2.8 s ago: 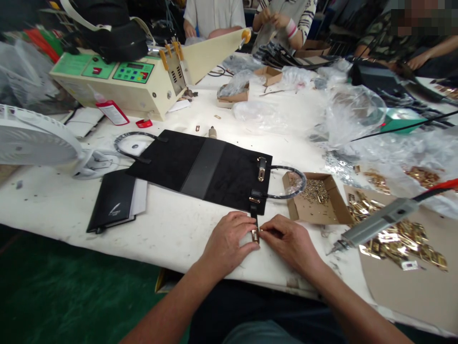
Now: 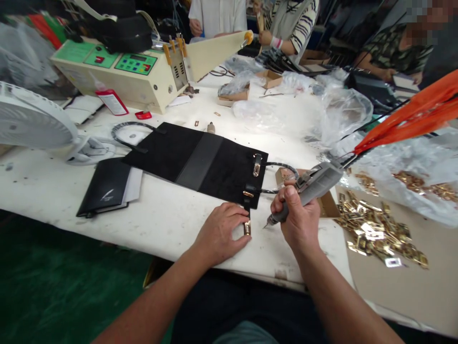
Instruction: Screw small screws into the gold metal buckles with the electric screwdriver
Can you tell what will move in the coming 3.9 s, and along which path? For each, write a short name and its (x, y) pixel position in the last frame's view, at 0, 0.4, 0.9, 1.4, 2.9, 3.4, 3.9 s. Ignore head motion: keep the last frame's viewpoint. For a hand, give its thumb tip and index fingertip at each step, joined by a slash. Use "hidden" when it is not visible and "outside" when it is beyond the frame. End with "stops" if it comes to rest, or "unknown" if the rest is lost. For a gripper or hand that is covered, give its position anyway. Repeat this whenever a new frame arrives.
gray electric screwdriver: (309, 190) (302, 186) (294, 184) (291, 185) (301, 188) (290, 187) (281, 185)
left hand: (248, 235)/(252, 225) (255, 238)/(253, 227) (251, 231)/(253, 227) (250, 228)/(252, 229) (254, 241)/(251, 227) stops
right hand: (287, 188)/(285, 186) (280, 184)/(279, 183) (268, 182)/(269, 182) (267, 182)/(267, 181) (260, 189)/(265, 195) unknown

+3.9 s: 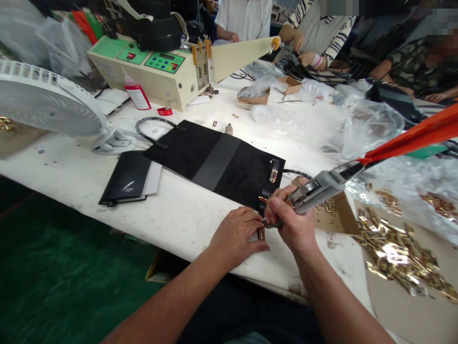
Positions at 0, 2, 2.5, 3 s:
black bag panel with handles: (216, 161) (240, 129) (359, 93) outside
gray electric screwdriver: (312, 194) hidden hidden (379, 255)
left hand: (272, 250)/(268, 232) (284, 146)/(282, 147) unknown

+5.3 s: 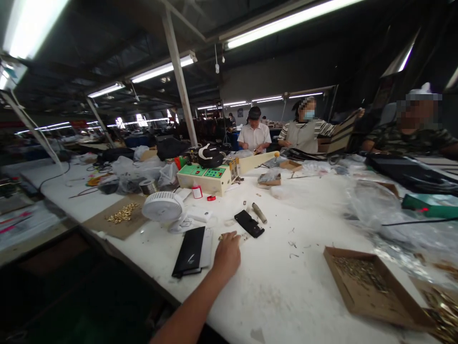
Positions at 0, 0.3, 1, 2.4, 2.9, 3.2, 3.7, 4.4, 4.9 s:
gold metal buckle: (243, 238) (244, 248) (248, 275) (284, 272) (285, 269) (286, 273) (290, 271) (298, 275) (298, 271)
left hand: (238, 249)/(244, 240) (237, 245)/(234, 237) (247, 277)/(249, 270) (277, 279)/(273, 276) (275, 279)/(273, 277) (279, 284)/(271, 272) (280, 283)/(273, 272) (284, 285)/(278, 275) (281, 280)/(275, 271)

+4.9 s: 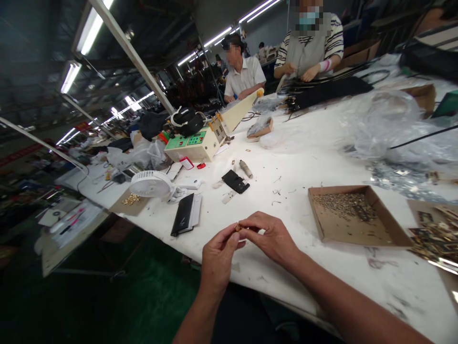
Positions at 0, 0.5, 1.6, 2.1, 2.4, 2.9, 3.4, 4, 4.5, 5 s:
gold metal buckle: (238, 227) (238, 228) (239, 235) (233, 273) (255, 272) (279, 264) (279, 261) (279, 258) stops
left hand: (238, 233)/(238, 225) (238, 231)/(239, 226) (241, 243)/(239, 226) (241, 278)/(242, 268) (262, 284)/(259, 274) (278, 269)/(281, 261) (280, 266)/(281, 262) (283, 260)/(284, 257) unknown
right hand: (241, 232)/(236, 227) (240, 233)/(241, 233) (237, 235)/(240, 240) (234, 265)/(241, 275) unknown

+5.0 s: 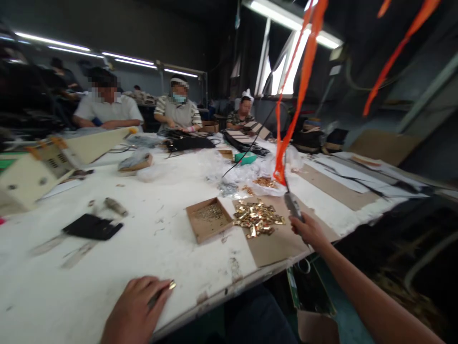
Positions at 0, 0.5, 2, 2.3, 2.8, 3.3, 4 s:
gray electric screwdriver: (295, 212) (199, 235) (240, 208) (239, 214) (238, 220) (235, 223) (229, 223)
gold metal buckle: (169, 286) (170, 295) (227, 240) stops
left hand: (170, 287)/(173, 285) (172, 293)/(173, 294) (226, 243)/(226, 245) (226, 244)/(226, 246) stops
right hand: (291, 217)/(293, 222) (179, 250)/(184, 243) (227, 217)/(230, 220) (231, 222)/(233, 222) (233, 230)/(233, 227) (232, 233)/(231, 230) (228, 232)/(230, 236)

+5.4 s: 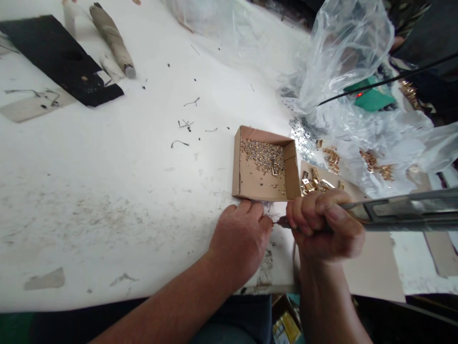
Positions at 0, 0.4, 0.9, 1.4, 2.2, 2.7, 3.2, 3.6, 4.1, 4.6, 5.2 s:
gray electric screwdriver: (383, 214) (386, 218) (396, 257) outside (379, 267) stops
gold metal buckle: (272, 223) (271, 222) (272, 224) (272, 226) (315, 338) outside outside outside outside outside outside
left hand: (268, 227)/(265, 231) (270, 226)/(264, 231) (271, 226)/(265, 229) (274, 231)/(269, 224) (311, 338)/outside outside outside outside outside outside outside
right hand: (329, 208)/(329, 220) (347, 210)/(340, 221) (345, 238)/(339, 249) (438, 248)/(400, 226) outside/(362, 290) unknown

